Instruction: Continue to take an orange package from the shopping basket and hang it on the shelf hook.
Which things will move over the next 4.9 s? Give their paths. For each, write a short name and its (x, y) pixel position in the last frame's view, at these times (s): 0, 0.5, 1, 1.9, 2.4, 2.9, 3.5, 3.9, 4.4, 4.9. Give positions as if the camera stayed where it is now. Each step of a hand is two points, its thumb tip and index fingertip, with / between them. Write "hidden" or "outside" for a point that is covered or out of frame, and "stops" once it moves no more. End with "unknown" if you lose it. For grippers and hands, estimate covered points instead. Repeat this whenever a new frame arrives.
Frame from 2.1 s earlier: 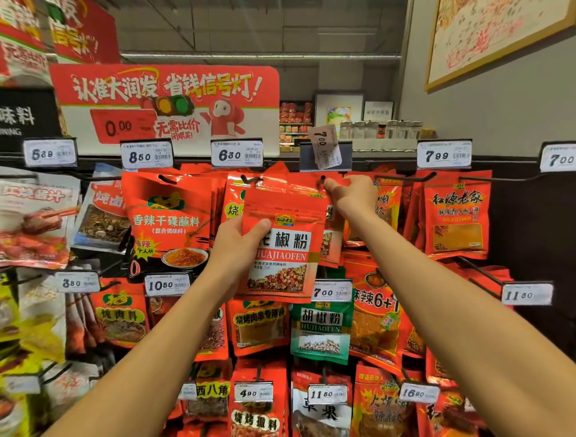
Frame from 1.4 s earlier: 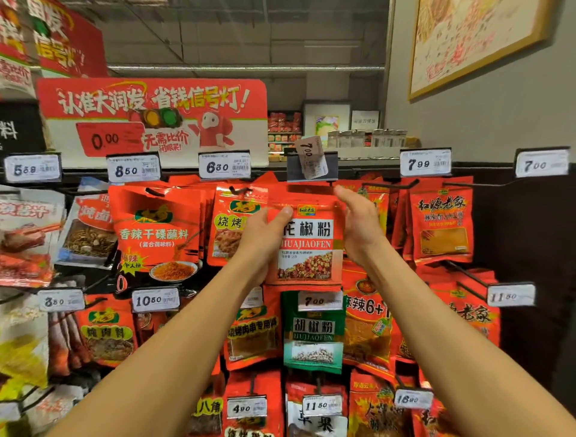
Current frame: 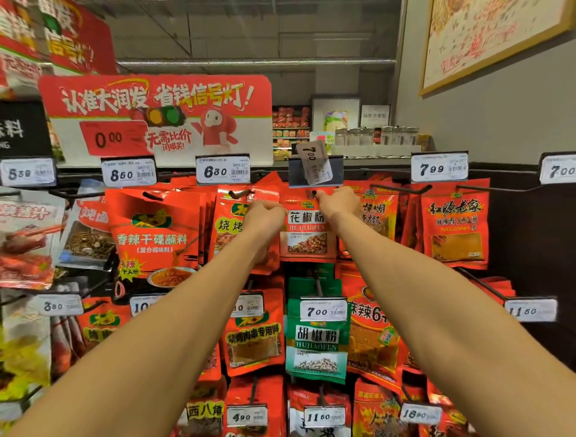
left hand: (281, 211)/(283, 209) (278, 234)/(289, 236) outside outside outside outside outside outside outside outside
right hand: (318, 187)/(327, 198) (350, 230)/(343, 236) outside outside outside outside outside outside outside outside

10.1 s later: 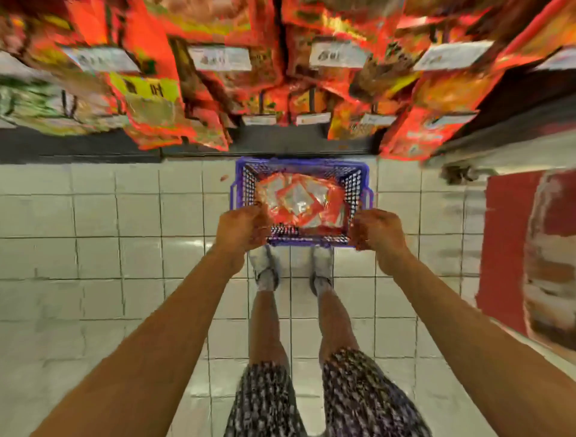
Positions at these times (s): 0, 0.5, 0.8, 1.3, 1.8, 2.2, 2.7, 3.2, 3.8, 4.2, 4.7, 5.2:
orange pepper powder packet: (300, 200) (300, 200) (300, 200) (297, 202) (297, 204) (311, 223) (332, 209) (316, 158) (317, 152) hidden hidden hidden
orange pepper powder packet: hidden hidden hidden hidden (305, 235) (296, 203) (289, 204) (284, 189) (257, 179) hidden hidden hidden
orange pepper powder packet: hidden hidden hidden hidden hidden hidden (280, 174) (275, 141) (237, 96) hidden hidden hidden

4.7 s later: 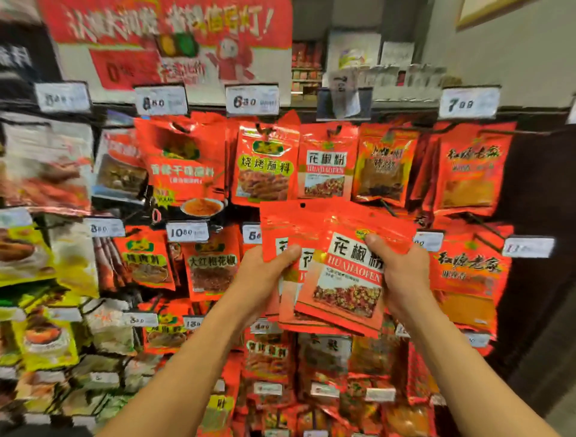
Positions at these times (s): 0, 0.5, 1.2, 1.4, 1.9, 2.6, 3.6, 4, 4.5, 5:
orange pepper powder packet: (351, 268) (353, 193) (332, 173) (337, 176) (333, 167) (340, 143) hidden hidden hidden hidden
orange pepper powder packet: (304, 268) (284, 220) (269, 208) (269, 205) (271, 210) (308, 206) (338, 175) (329, 179) (333, 167) hidden
orange pepper powder packet: (277, 239) (242, 188) (229, 176) (227, 173) (225, 175) (269, 168) (265, 193) (266, 194) (281, 195) (339, 177)
left hand: (300, 252)/(306, 247) (258, 192)/(265, 198) (246, 181)/(252, 188) (245, 180)/(252, 184) (245, 182)/(248, 188) (285, 175)/(286, 181) (255, 171)/(259, 189) (253, 173)/(259, 190) (267, 171)/(274, 187) (326, 137)/(326, 140)
right hand: (364, 237)/(368, 234) (362, 155)/(366, 157) (346, 129)/(347, 137) (343, 129)/(347, 139) (337, 124)/(351, 141) (321, 159)/(325, 167) (340, 122)/(341, 132) (338, 129)/(347, 147) (348, 132)/(361, 135) (353, 135)/(352, 142)

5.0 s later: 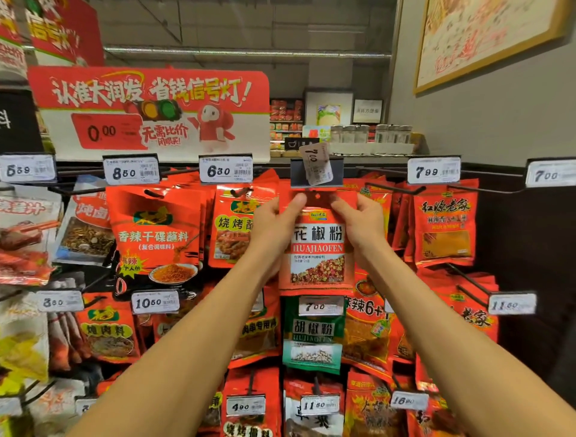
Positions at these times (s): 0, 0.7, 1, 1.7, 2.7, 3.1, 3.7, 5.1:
orange pepper powder packet: (317, 243) (312, 237) (315, 238) (302, 224) stops
left hand: (302, 202)/(302, 205) (297, 189)/(294, 202) (291, 195)/(289, 206) (273, 219)/(277, 219) outside outside outside outside
right hand: (328, 199)/(328, 206) (325, 194)/(326, 205) (323, 191)/(327, 208) (329, 195)/(335, 214) outside outside outside outside

